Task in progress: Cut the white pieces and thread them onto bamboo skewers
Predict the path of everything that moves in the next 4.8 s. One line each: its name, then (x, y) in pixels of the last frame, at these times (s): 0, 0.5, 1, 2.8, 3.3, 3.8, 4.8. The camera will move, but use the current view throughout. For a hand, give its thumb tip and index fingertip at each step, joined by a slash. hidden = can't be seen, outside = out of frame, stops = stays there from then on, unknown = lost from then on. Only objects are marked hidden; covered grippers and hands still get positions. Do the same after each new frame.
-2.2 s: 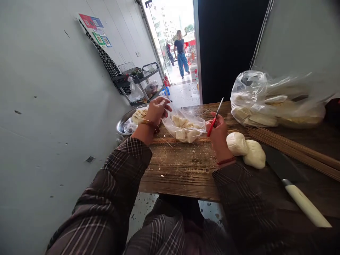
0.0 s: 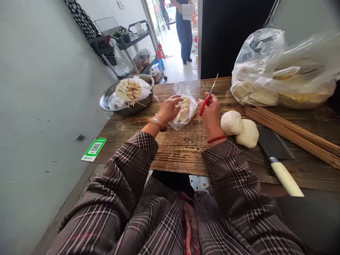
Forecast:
red-handled scissors: hidden hidden (202, 102) hidden (203, 96) (208, 96) (222, 90)
small clear plastic bag of cut white pieces: (183, 111) (174, 107) stops
white steamed bun: (231, 123) (231, 123) (231, 123) (231, 123) (232, 116) (199, 86) (203, 94)
left hand: (178, 108)/(183, 103) (156, 130)/(159, 126) (153, 154)/(153, 157) (225, 109)/(223, 104) (231, 128)/(236, 117) (196, 94)/(198, 74) (174, 129)/(173, 115)

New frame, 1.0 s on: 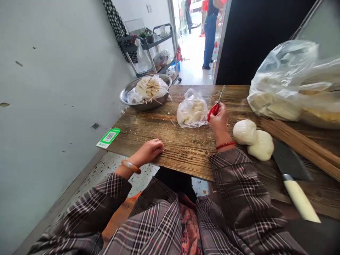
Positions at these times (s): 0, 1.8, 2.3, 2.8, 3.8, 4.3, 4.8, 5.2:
red-handled scissors: (217, 106) hidden (220, 100) (226, 101) (243, 96) (211, 107) (210, 106) (200, 106)
small clear plastic bag of cut white pieces: (192, 111) (192, 111) (192, 111) (192, 111) (188, 109) (183, 115) (182, 115) (187, 115)
white steamed bun: (245, 132) (245, 132) (250, 124) (221, 88) (222, 97) (196, 113) (195, 113) (184, 113)
left hand: (163, 149)/(162, 151) (243, 115)/(241, 111) (245, 136)/(252, 125) (216, 96)/(221, 78) (186, 128)/(187, 115) (185, 135)/(184, 137) (177, 114)/(179, 112) (178, 113)/(186, 107)

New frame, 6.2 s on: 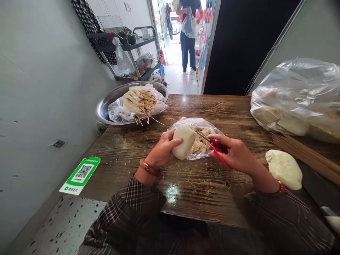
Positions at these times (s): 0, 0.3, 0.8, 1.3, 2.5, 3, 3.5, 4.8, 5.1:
red-handled scissors: (212, 145) (214, 149) (210, 151) (211, 152) (210, 151) (207, 150) (206, 149) (214, 148) (215, 150)
white steamed bun: (183, 142) (185, 142) (187, 143) (188, 144) (188, 144) (190, 146) (188, 147) (185, 143) (186, 140)
left hand: (186, 141)/(187, 134) (188, 140)/(188, 135) (191, 142)/(188, 136) (194, 144)/(191, 137) (189, 139)/(191, 136) (195, 143)/(195, 140) (193, 144)/(193, 141) (188, 139)/(189, 134) (188, 140)/(188, 132)
right hand: (209, 153)/(205, 138) (209, 160)/(206, 141) (206, 164)/(202, 143) (206, 167)/(200, 146) (205, 160)/(201, 146) (203, 165)/(198, 146) (201, 157)/(198, 147) (208, 158)/(206, 145) (209, 165)/(205, 145)

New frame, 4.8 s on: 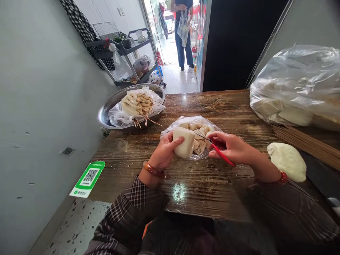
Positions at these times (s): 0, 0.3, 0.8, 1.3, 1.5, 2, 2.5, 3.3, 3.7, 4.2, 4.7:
red-handled scissors: (212, 145) (215, 147) (212, 147) (212, 148) (212, 148) (210, 147) (207, 148) (208, 145) stops
left hand: (185, 138)/(187, 132) (185, 139)/(186, 130) (189, 141)/(186, 131) (190, 142)/(186, 131) (190, 141)/(185, 131) (189, 139)/(185, 130) (193, 144)/(186, 128) (188, 138)/(191, 134) (191, 142)/(193, 137) stops
right hand: (207, 154)/(205, 142) (209, 162)/(204, 142) (206, 165)/(201, 146) (206, 160)/(202, 151) (206, 159)/(204, 153) (207, 167)/(198, 144) (202, 165)/(197, 145) (204, 158)/(201, 145) (199, 161)/(202, 152) (199, 154)/(199, 145) (199, 158)/(203, 152)

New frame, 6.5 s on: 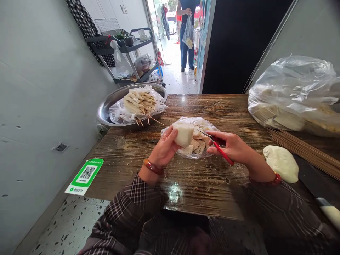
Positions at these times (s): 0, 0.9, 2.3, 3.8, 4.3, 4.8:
red-handled scissors: (213, 140) (211, 146) stops
white steamed bun: (183, 134) (186, 138) (188, 140) (191, 142) stops
left hand: (179, 130)/(183, 125) (187, 137)/(189, 128) (192, 140)/(192, 131) (192, 141)/(195, 135) (197, 146)/(194, 137) (195, 145)/(191, 136)
right hand: (205, 151)/(203, 134) (205, 160)/(200, 142) (203, 156)/(204, 149) (203, 159)/(201, 146) (202, 158)/(203, 129) (201, 151)/(204, 122)

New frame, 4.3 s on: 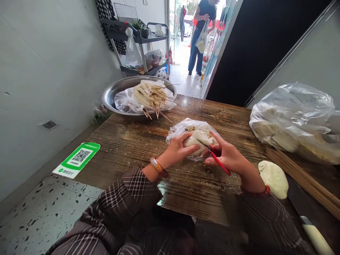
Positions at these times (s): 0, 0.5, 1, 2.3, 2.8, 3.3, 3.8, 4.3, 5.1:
red-handled scissors: (212, 152) (211, 151) (209, 151) (215, 133) (206, 126) (213, 116) (223, 142) (205, 154) (209, 146)
small clear plastic bag of cut white pieces: (194, 136) (194, 136) (194, 136) (194, 136) (195, 140) (193, 139) (193, 143) stops
white steamed bun: (195, 145) (194, 144) (191, 141) (182, 135) (186, 141) (178, 133) (180, 133) (184, 133) (184, 132)
left hand: (201, 148)/(198, 139) (199, 147)/(195, 137) (198, 148)/(196, 138) (187, 134)/(187, 127) (192, 144)/(195, 134) (184, 128)/(183, 129) (181, 127)/(180, 125) (183, 129)/(183, 126) (187, 132)/(187, 127)
right hand: (203, 160)/(207, 133) (202, 153)/(209, 127) (199, 156)/(205, 130) (209, 134)/(210, 123) (206, 127)/(203, 120) (207, 121)/(207, 109) (210, 144)/(216, 128) (201, 159)/(205, 142) (199, 153)/(201, 137)

